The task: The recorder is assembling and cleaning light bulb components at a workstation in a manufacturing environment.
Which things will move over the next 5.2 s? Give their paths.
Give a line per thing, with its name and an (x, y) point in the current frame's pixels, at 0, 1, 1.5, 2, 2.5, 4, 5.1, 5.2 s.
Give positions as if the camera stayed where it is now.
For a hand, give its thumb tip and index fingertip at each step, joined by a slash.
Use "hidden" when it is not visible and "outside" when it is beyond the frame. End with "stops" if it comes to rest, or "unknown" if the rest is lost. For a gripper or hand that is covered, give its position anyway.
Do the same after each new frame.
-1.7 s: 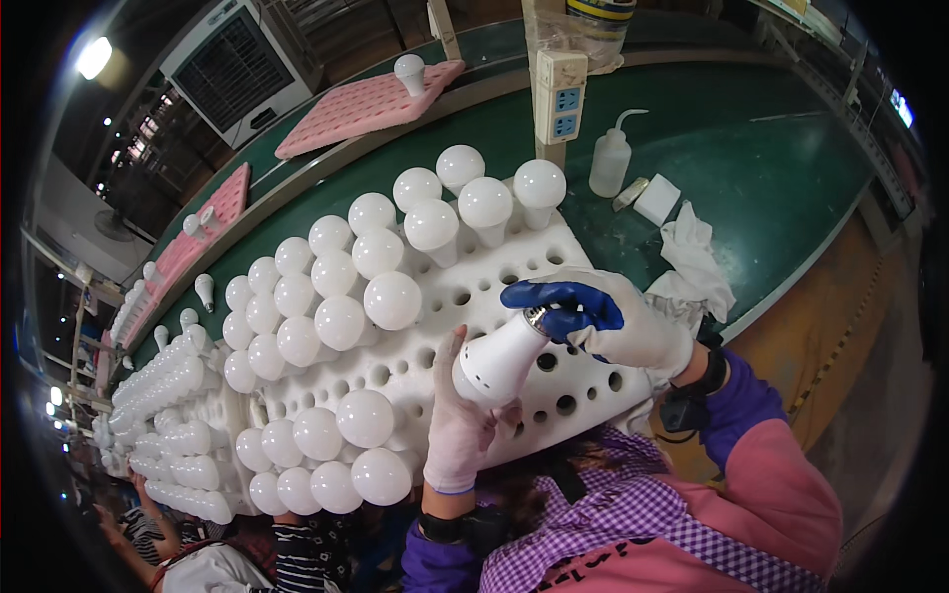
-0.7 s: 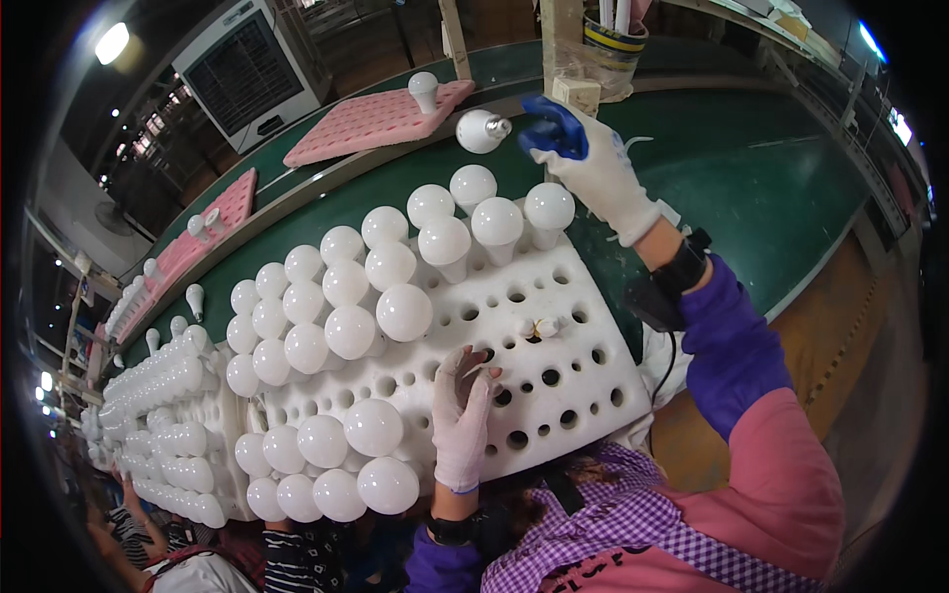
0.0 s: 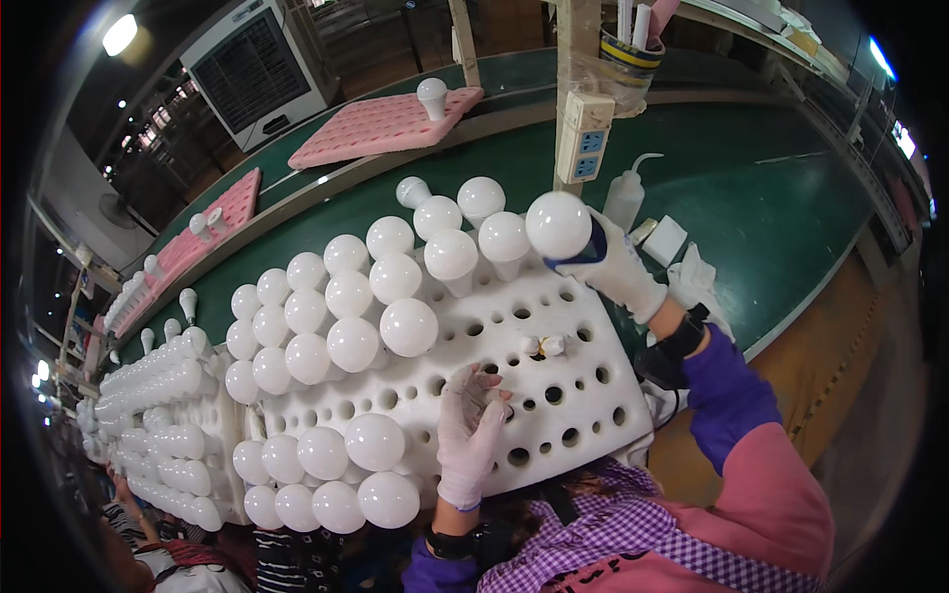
white LED light bulb: (560, 227) (495, 399) (495, 398) (491, 404) (499, 409) (508, 383) (353, 244) (353, 244)
white LED light bulb: (504, 242) (504, 242) (504, 242) (504, 242) (504, 242) (504, 242) (476, 311) (479, 362)
left hand: (498, 398)/(475, 364) (499, 432)/(460, 361) (525, 426)/(468, 364) (495, 433)/(476, 369) (516, 435)/(473, 371) (533, 423)/(455, 358) (487, 393)/(450, 351) (440, 396)/(435, 346)
right hand: (555, 270)/(565, 217) (547, 392)/(518, 348) (542, 390)/(526, 345) (547, 398)/(527, 347) (550, 409)/(521, 354) (548, 363)/(529, 325) (513, 354)/(491, 304) (522, 395)/(499, 348)

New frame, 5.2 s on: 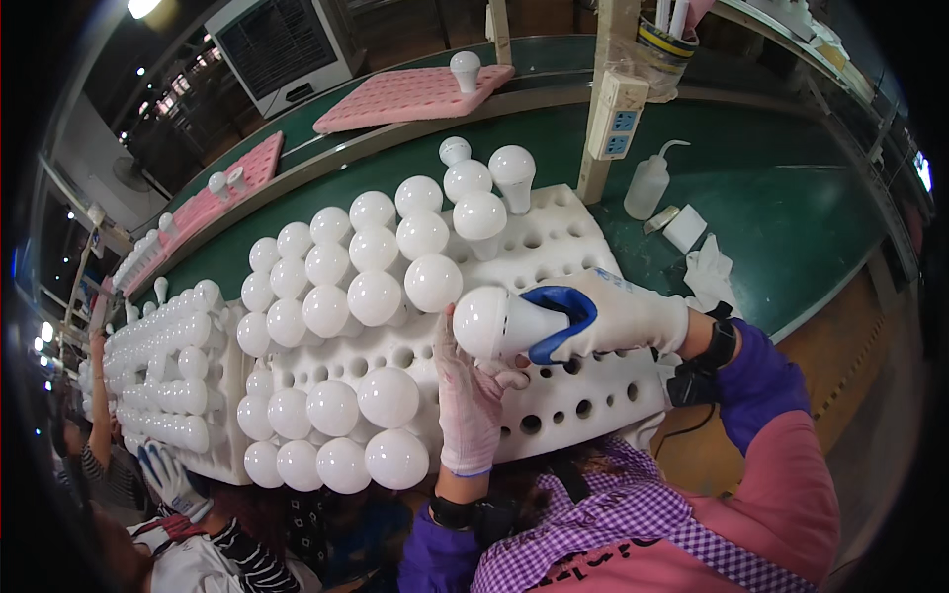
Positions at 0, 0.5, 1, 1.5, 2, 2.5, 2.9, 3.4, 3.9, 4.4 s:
white LED light bulb: (503, 323) (509, 355) (509, 369) (522, 373) (522, 375) (512, 378) (509, 378) (507, 380) (516, 376) (493, 352)
small cloth-wrapped cleaning tool: hidden hidden (554, 316) (556, 292) (555, 285) (514, 346) (511, 351) (533, 321) (553, 292) (562, 270)
left hand: (463, 354)/(457, 308) (446, 361)/(476, 328) (525, 392)/(470, 341) (534, 396)/(482, 350) (532, 401)/(481, 352) (531, 399)/(478, 350) (534, 398)/(480, 350) (536, 402)/(483, 352) (531, 407)/(478, 350) (441, 359)/(493, 340)
right hand: (544, 358)/(523, 312) (551, 379)/(525, 318) (590, 320)/(568, 278) (578, 303)/(566, 278) (556, 304)/(551, 279) (538, 365)/(515, 342) (536, 368)/(517, 349) (538, 369)/(520, 348) (560, 305)/(551, 277) (565, 290)/(563, 255)

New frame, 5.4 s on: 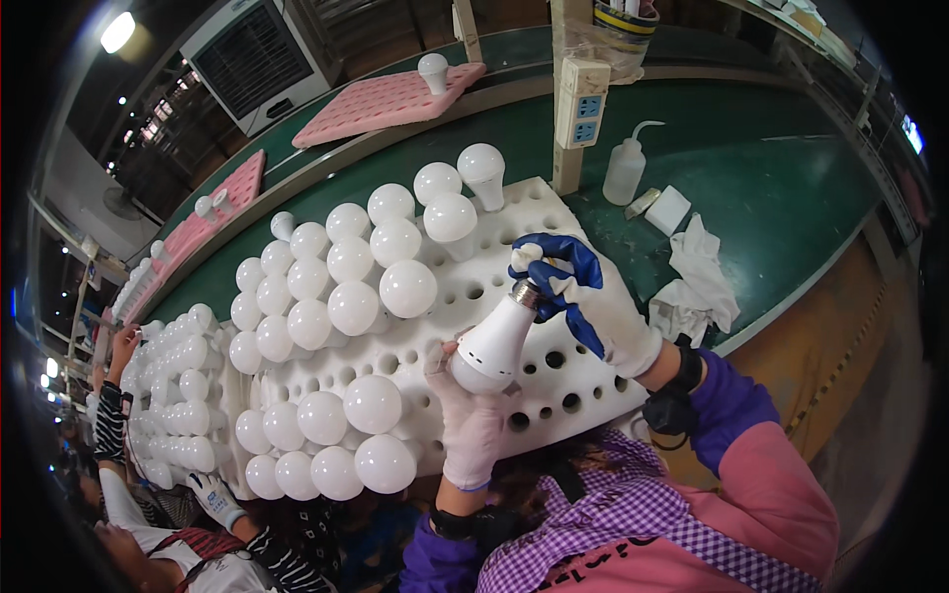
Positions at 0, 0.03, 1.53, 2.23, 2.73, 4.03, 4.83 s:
white LED light bulb: (495, 341) (496, 341) (506, 361) (517, 371) (479, 343) stops
small cloth-wrapped cleaning tool: (529, 258) (530, 258) (531, 315) (546, 315) (546, 296) (533, 296) (516, 294)
left hand: (468, 367)/(453, 336) (450, 364)/(450, 336) (526, 397)/(474, 344) (531, 410)/(490, 346) (481, 385)/(462, 338) (471, 381)/(461, 334) (433, 365)/(460, 334)
right hand: (546, 265)/(527, 248) (545, 266)/(527, 249) (548, 331)/(527, 302) (561, 325)/(541, 314) (557, 288)/(532, 301) (547, 309)/(534, 261) (533, 311)/(521, 268)

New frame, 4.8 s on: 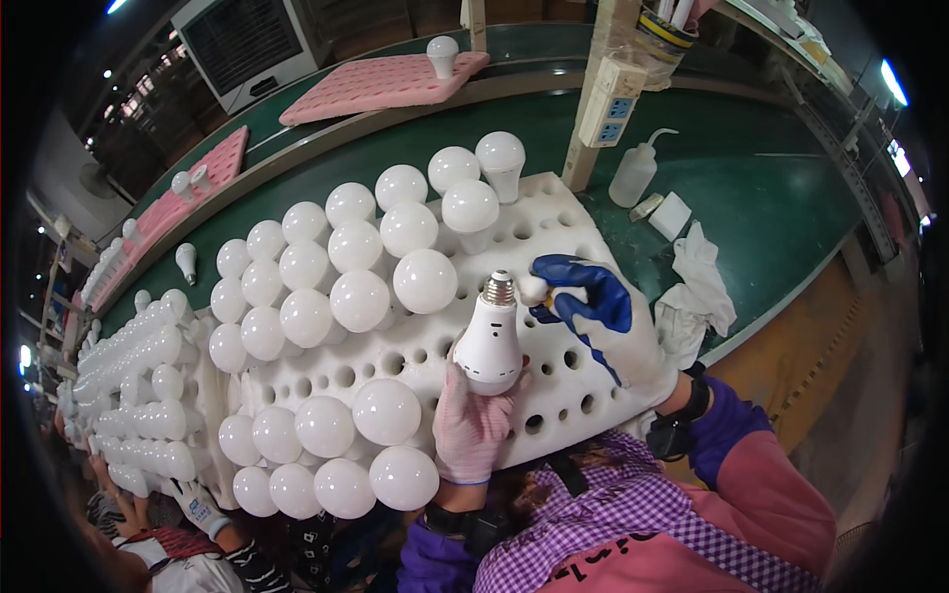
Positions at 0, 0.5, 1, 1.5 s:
small cloth-wrapped cleaning tool: (541, 294) (542, 286) (565, 291) (582, 295)
left hand: (445, 367)/(469, 333) (446, 367)/(466, 334) (478, 372)/(470, 328) (516, 381)/(455, 336)
right hand: (559, 311)/(547, 266) (570, 299)/(545, 267) (584, 300)/(567, 268) (574, 315)/(572, 274)

